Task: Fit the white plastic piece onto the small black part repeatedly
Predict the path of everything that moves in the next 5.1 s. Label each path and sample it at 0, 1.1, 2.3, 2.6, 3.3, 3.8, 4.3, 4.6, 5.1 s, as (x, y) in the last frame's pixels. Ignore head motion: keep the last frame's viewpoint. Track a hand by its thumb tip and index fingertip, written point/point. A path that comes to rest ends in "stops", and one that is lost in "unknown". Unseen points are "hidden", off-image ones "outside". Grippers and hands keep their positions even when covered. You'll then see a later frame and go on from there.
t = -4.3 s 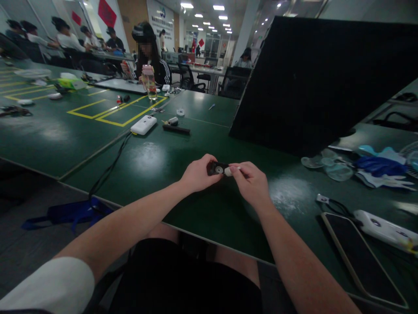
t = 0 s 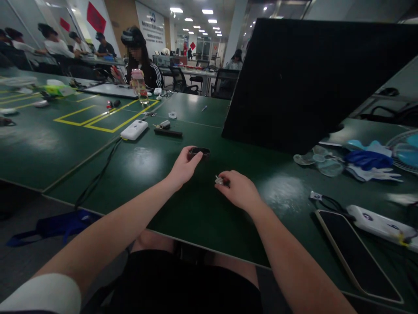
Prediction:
small black plastic casing: (199, 153) (206, 166) (209, 174) (208, 174) (208, 173) (208, 174) (179, 167) (147, 162) (136, 151)
white plastic piece with pointed tip: (219, 181) (231, 185) (232, 174) (220, 176) (218, 177) (220, 174) (189, 169) (157, 164) (152, 164)
small white gear wheel: hidden (227, 185) (211, 175) (211, 174) (211, 175) (212, 174) (181, 167) (169, 170) (146, 174)
left hand: (200, 153)/(197, 148) (206, 171)/(207, 157) (210, 179)/(211, 167) (210, 179)/(211, 167) (211, 181)/(211, 168) (211, 181)/(209, 168) (181, 174)/(181, 161) (146, 170)/(156, 156) (138, 154)/(132, 143)
right hand: (217, 185)/(218, 180) (225, 188)/(224, 185) (225, 180)/(226, 167) (222, 179)/(219, 174) (219, 177)/(217, 177) (245, 158)/(237, 173) (242, 160)/(236, 174) (237, 161)/(233, 175) (234, 163)/(231, 176)

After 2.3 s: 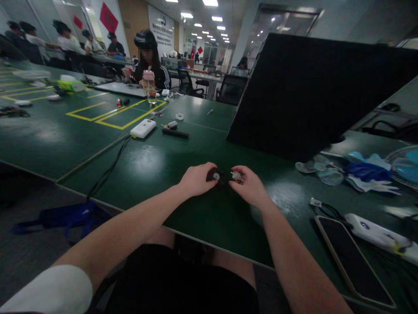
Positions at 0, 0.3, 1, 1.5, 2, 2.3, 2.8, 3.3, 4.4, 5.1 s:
small black plastic casing: (215, 175) (214, 175) (214, 174) (214, 175) (186, 167) (156, 160) (146, 148) (212, 158) (210, 169) (212, 172)
white plastic piece with pointed tip: (236, 176) (224, 178) (223, 179) (224, 176) (195, 169) (164, 162) (160, 162) (160, 162) hidden hidden
small white gear wheel: (216, 176) (216, 175) (216, 176) (217, 176) (188, 167) (175, 169) (153, 171) hidden (225, 187) (225, 186)
left hand: (216, 180)/(217, 168) (216, 180)/(217, 169) (217, 182)/(217, 169) (216, 182)/(215, 169) (188, 174)/(188, 161) (155, 167)/(165, 155) (148, 151)/(142, 140) (214, 158)/(210, 153) (209, 174)/(212, 162) (211, 177)/(214, 166)
right hand: (230, 182)/(231, 169) (228, 180)/(225, 175) (224, 178)/(223, 178) (251, 162)/(242, 176) (248, 163)/(240, 177) (243, 164)/(237, 178) (240, 166)/(235, 179) (220, 194)/(224, 175) (226, 181)/(230, 179) (224, 186)/(227, 187)

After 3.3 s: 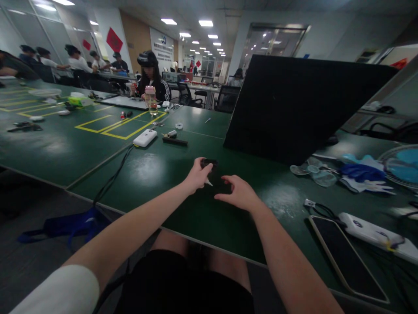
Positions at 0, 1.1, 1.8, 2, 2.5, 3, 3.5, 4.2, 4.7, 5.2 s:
small black plastic casing: (208, 163) (207, 173) (209, 176) (210, 179) (212, 183) (208, 177) (207, 177) (208, 178) stops
white plastic piece with pointed tip: (208, 182) hidden hidden hidden hidden (223, 188) (224, 182) (219, 180) (218, 182) (220, 185)
small white gear wheel: hidden (222, 190) (222, 189) (217, 185) (216, 185) (209, 177) (208, 177) (210, 179) (211, 180) (213, 183)
left hand: (211, 163)/(207, 158) (206, 178)/(209, 166) (208, 181)/(210, 170) (211, 185)/(214, 174) (213, 189)/(218, 177) (207, 180)/(209, 170) (206, 180)/(208, 170) (209, 185)/(211, 174) (210, 185)/(211, 174) (212, 187)/(214, 176)
right hand: (216, 196)/(220, 179) (222, 184)/(226, 182) (220, 189)/(223, 190) (218, 185)/(218, 186) (221, 179)/(223, 173) (218, 190)/(223, 172) (225, 181)/(226, 181) (222, 179)/(221, 179) (219, 181)/(220, 183) (243, 166)/(238, 184)

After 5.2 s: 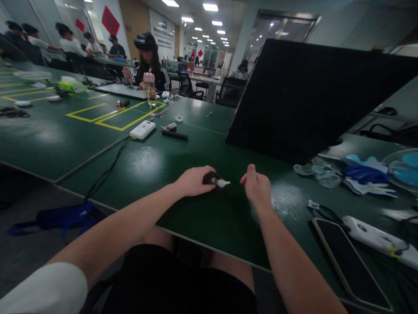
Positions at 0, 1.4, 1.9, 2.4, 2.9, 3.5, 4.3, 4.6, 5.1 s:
small black plastic casing: (211, 179) (149, 147) (208, 160) (200, 160) (203, 165) (209, 175) stops
white plastic piece with pointed tip: (222, 183) (160, 162) (160, 162) (224, 186) (226, 184) (226, 186) (226, 188) (220, 183) (222, 176)
small white gear wheel: (214, 181) hidden hidden (219, 180) (218, 182) (214, 178) (209, 174) stops
left hand: (213, 186)/(216, 174) (151, 148)/(145, 139) (210, 162)/(206, 155) (203, 163)/(201, 151) (205, 171)/(205, 157) (210, 180)/(215, 167) (208, 178)/(210, 166) stops
right hand: (249, 165)/(241, 183) (237, 168)/(237, 184) (215, 195)/(221, 178) (215, 187)/(219, 178) (217, 181)/(220, 181) (216, 177)/(213, 174) (221, 188)/(227, 185) (218, 186)/(217, 180) (222, 180)/(219, 173)

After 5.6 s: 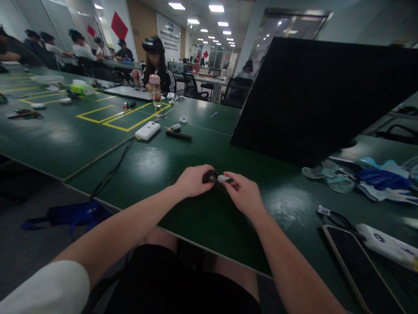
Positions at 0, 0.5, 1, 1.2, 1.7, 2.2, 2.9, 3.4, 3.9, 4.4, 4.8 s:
small black plastic casing: (210, 176) (210, 177) (210, 177) (210, 177) (159, 157) (140, 156) (181, 151) (230, 165) (202, 161) (208, 170) (211, 172)
white plastic piece with pointed tip: (223, 179) (221, 179) (220, 181) (221, 183) (169, 157) (148, 159) hidden hidden (233, 183) stops
small white gear wheel: (212, 178) (212, 178) (213, 179) (213, 179) (161, 157) hidden hidden hidden (227, 181) (221, 185) (223, 184)
left hand: (212, 183)/(214, 173) (212, 183)/(215, 172) (213, 184)/(216, 172) (213, 185)/(216, 172) (163, 162)/(163, 150) (137, 159)/(145, 148) (183, 154)/(180, 145) (235, 166)/(229, 161) (207, 163)/(206, 154) (212, 177)/(215, 163) (209, 177)/(214, 164)
right hand: (225, 183)/(222, 172) (227, 181)/(224, 171) (225, 181)/(223, 179) (228, 176)/(226, 181) (258, 167)/(244, 176) (251, 169)/(242, 180) (235, 176)/(234, 185) (225, 188)/(233, 181) (223, 183)/(229, 176) (222, 183)/(224, 182) (222, 187)/(224, 183)

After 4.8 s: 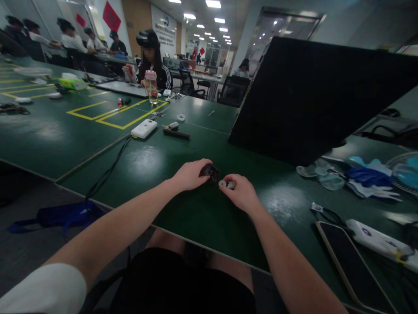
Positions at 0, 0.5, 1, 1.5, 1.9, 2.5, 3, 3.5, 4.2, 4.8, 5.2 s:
small black plastic casing: (210, 172) (210, 173) (213, 178) (211, 175) (212, 177) (211, 176) (209, 175) (174, 160) (195, 160) (210, 160) (226, 157)
white plastic piece with pointed tip: (231, 185) (229, 188) (230, 188) (231, 188) (238, 178) (223, 179) (221, 179) (184, 165) (152, 158) hidden hidden
small white gear wheel: (222, 183) (221, 179) (213, 179) (211, 173) (213, 178) (214, 178) (213, 177) (176, 161) (148, 176) (148, 176) (211, 206)
left hand: (208, 176)/(213, 163) (210, 178)/(214, 167) (213, 184)/(219, 173) (209, 177)/(212, 165) (212, 182)/(213, 170) (213, 184)/(214, 172) (211, 182)/(213, 171) (175, 167)/(178, 155) unknown
right hand: (221, 186)/(222, 182) (224, 178)/(223, 177) (222, 177)/(219, 173) (232, 190)/(227, 183) (233, 178)/(234, 178) (225, 179)/(222, 179) (238, 170)/(233, 178) (239, 172)/(236, 183) (235, 173)/(233, 184) (219, 188)/(224, 185) (216, 204)/(222, 180)

